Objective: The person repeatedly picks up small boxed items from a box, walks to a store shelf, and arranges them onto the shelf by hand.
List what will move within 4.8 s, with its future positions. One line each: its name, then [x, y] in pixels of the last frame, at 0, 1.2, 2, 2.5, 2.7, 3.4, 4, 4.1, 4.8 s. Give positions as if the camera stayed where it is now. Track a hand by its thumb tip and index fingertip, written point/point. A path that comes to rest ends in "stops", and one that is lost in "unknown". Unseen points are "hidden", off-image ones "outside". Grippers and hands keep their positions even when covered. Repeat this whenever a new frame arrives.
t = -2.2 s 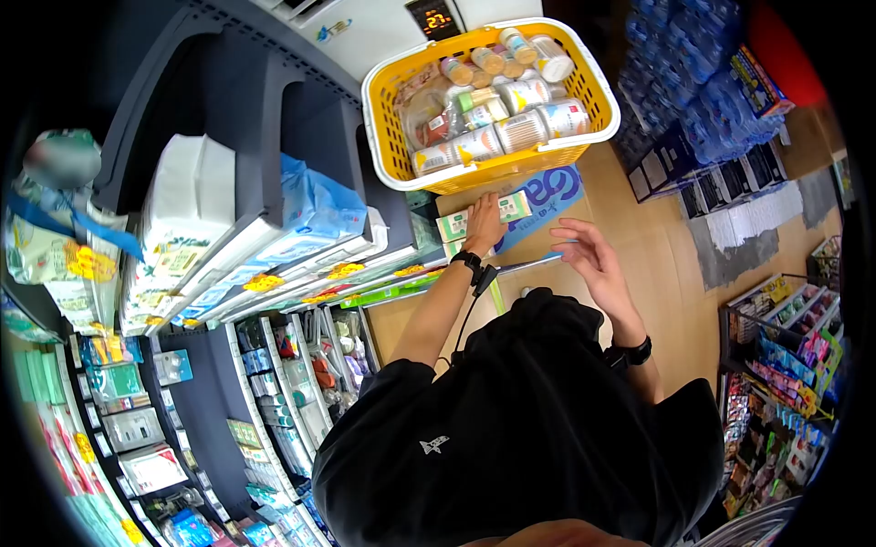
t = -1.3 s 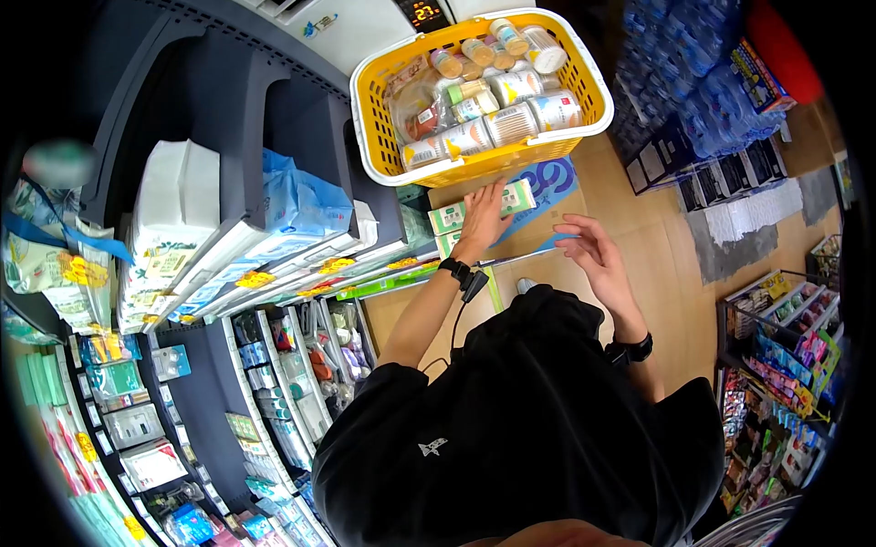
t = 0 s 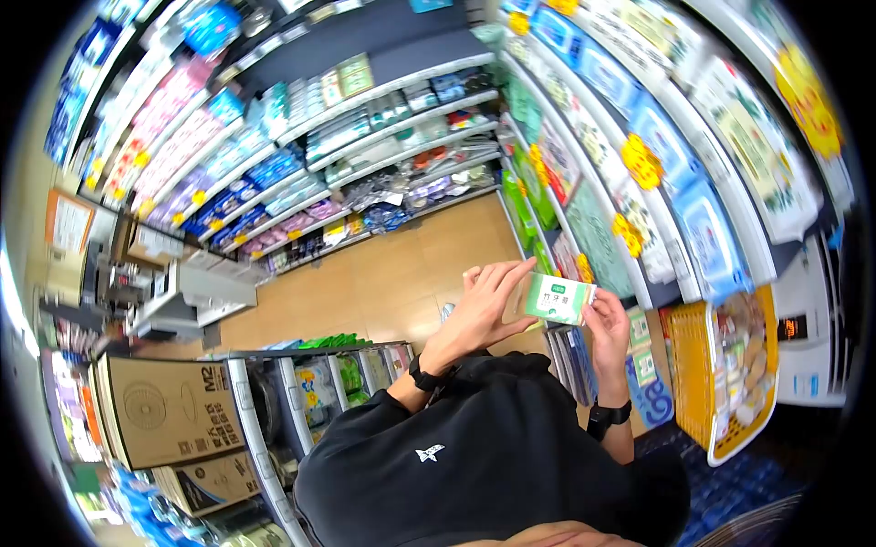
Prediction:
green and white toothpick box: [557, 299] [379, 188] [378, 108] [370, 96] [368, 91] [368, 83] [363, 81] [358, 77] [357, 77]
left hand: [532, 323]/[534, 261] [346, 200]/[325, 165] [357, 106]/[341, 88] [352, 93]/[339, 79] [350, 89]/[342, 76] [353, 84]/[346, 74] [348, 77]/[341, 70] [342, 73]/[336, 67] [332, 74]/[331, 72]
right hand: [584, 307]/[587, 290] [389, 177]/[394, 161] [389, 93]/[387, 86] [378, 86]/[376, 77] [373, 83]/[374, 74] [370, 76]/[373, 70] [368, 74]/[371, 67] [367, 71]/[369, 64] [366, 64]/[363, 63]

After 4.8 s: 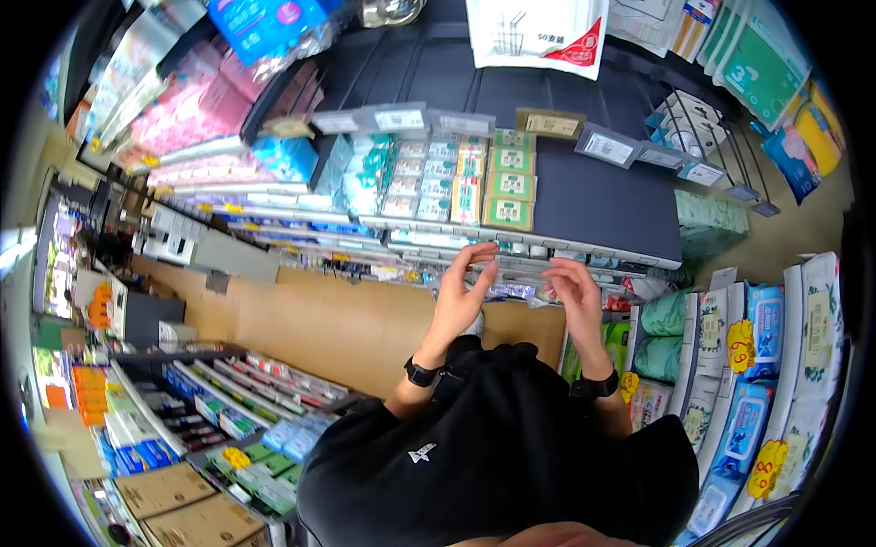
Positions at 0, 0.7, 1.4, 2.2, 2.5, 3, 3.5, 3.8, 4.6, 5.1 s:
left hand: [496, 265]/[493, 246] [507, 357]/[508, 339] [452, 472]/[458, 456] outside outside outside outside outside outside outside
right hand: [556, 279]/[552, 262] [569, 363]/[567, 341] [499, 501]/[508, 482] outside outside outside outside outside outside outside

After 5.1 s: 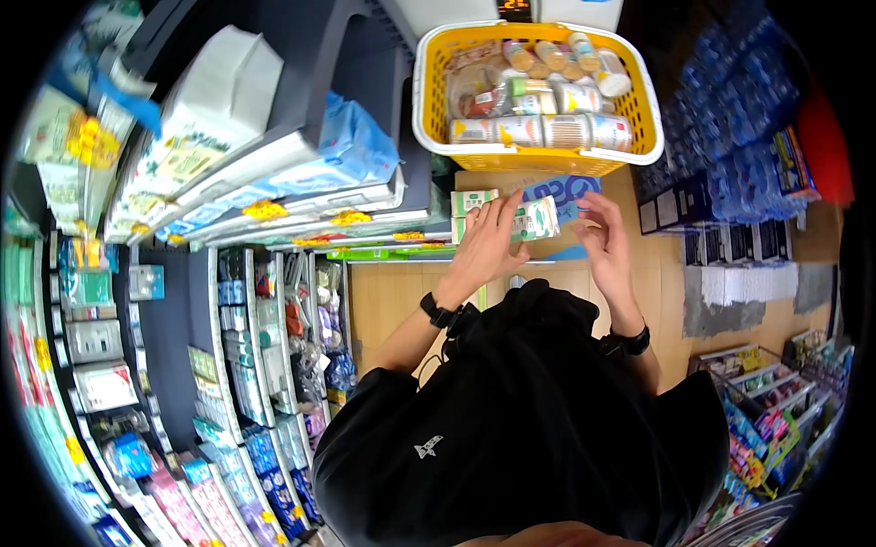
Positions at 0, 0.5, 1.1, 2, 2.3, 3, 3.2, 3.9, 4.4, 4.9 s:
green and white toothpick box: [531, 220] [427, 271] [318, 375] [267, 426] [257, 416] [213, 377] [211, 372] stops
left hand: [523, 246]/[518, 191] [427, 305]/[381, 260] [327, 407]/[278, 407] [276, 449]/[244, 450] [264, 439]/[239, 438] [216, 393]/[197, 396] [213, 385]/[195, 390] [212, 380]/[197, 381] [214, 380]/[204, 380] [214, 379]/[204, 379]
right hand: [580, 223]/[584, 197] [446, 261]/[434, 227] [316, 356]/[304, 341] [262, 413]/[254, 401] [252, 404]/[246, 394] [215, 368]/[208, 363] [214, 364]/[207, 359] stops

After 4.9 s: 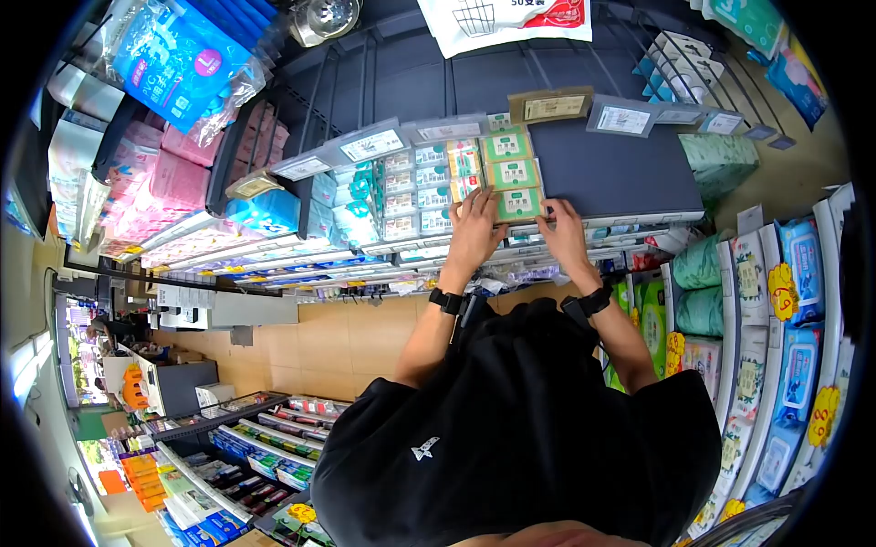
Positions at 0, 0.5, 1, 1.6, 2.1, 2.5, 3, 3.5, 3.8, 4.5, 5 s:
left hand: [504, 227]/[498, 199] [495, 240]/[488, 220] [491, 261]/[481, 239] [512, 314]/[504, 280] [501, 416]/[499, 387] [511, 496]/[515, 478] outside/[586, 535] outside outside [637, 529]/[660, 527] [640, 527]/[660, 527]
right hand: [540, 219]/[545, 204] [535, 202]/[546, 181] [535, 200]/[544, 179] [603, 309]/[594, 275] [572, 442]/[574, 401] [558, 518]/[573, 490] outside/[609, 543] outside outside outside outside

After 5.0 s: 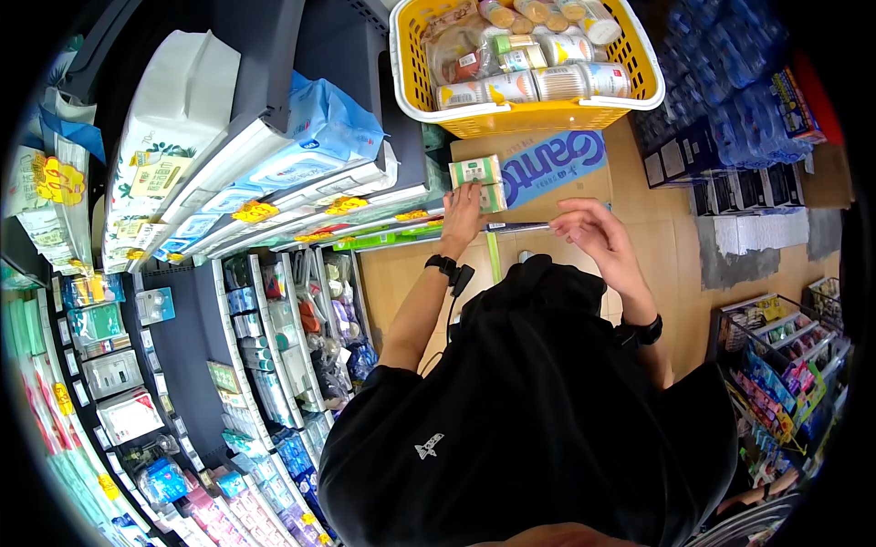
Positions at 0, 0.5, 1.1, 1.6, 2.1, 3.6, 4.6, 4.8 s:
green and white toothpick box: [483, 198] [490, 213] [452, 259] [367, 333] [317, 408] [237, 399] [226, 383] [224, 383]
left hand: [484, 217]/[479, 182] [491, 235]/[481, 200] [453, 291]/[426, 258] [374, 365]/[329, 352] [329, 430]/[295, 432] [242, 408]/[230, 410] [232, 390]/[227, 389] [232, 391]/[226, 389]
right hand: [572, 231]/[562, 206] [550, 236]/[540, 216] [469, 253]/[463, 237] [375, 313]/[369, 310] [313, 394]/[307, 386] [243, 390]/[235, 385] [226, 372]/[221, 372] [226, 378]/[223, 379]

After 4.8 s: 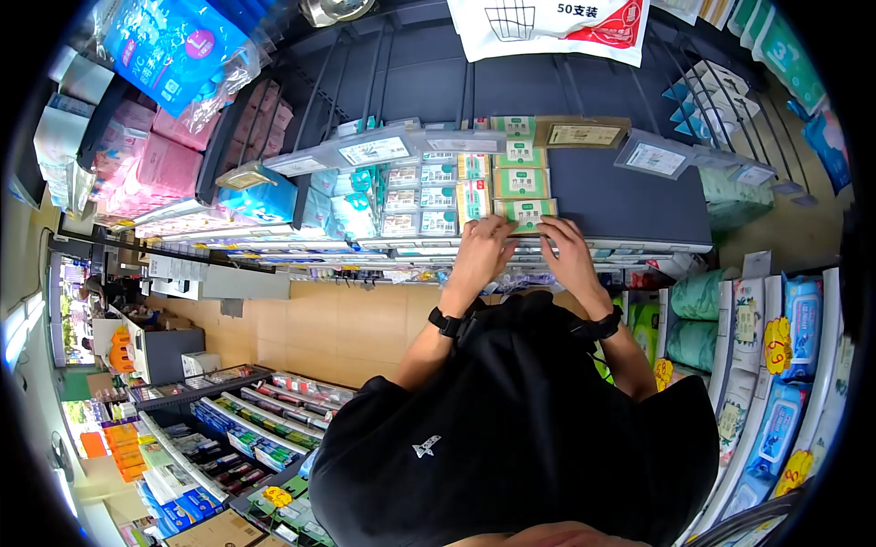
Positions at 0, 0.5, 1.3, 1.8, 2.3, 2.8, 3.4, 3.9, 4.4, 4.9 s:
green and white toothpick box: [527, 215] [526, 190] [519, 149] stops
left hand: [515, 246]/[516, 223] [524, 228]/[515, 201] [515, 167]/[508, 145] [516, 163]/[512, 141] [512, 235]/[513, 207] [470, 305]/[471, 271] [475, 461]/[487, 442] [535, 523]/[554, 510] outside outside
right hand: [545, 240]/[542, 224] [539, 217]/[538, 199] [529, 154]/[527, 138] [525, 150]/[525, 133] [544, 229]/[537, 210] [557, 316]/[554, 287] [525, 491]/[534, 468] [552, 546]/[569, 532] outside outside

